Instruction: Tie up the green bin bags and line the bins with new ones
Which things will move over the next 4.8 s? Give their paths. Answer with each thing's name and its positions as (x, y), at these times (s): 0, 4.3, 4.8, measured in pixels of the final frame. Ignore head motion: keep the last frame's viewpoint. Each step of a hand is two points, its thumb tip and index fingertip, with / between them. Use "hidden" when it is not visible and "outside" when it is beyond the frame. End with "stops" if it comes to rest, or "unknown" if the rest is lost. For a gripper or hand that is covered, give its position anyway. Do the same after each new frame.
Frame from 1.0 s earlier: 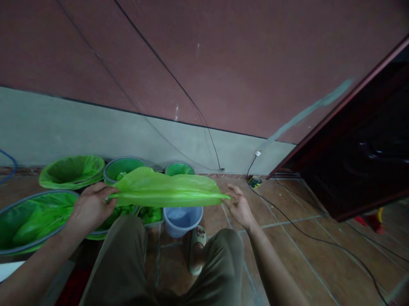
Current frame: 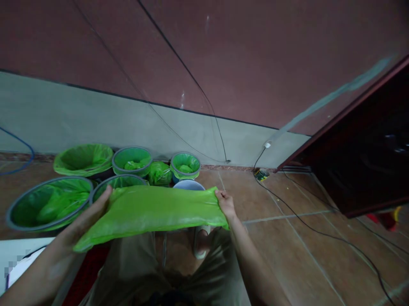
green plastic bin bag: (157, 210) (189, 197) (189, 201)
left hand: (121, 191)/(132, 201) (194, 191)/(191, 198) (181, 200)/(182, 199)
right hand: (215, 190)/(215, 196) (193, 195)/(191, 198) (205, 199)/(204, 199)

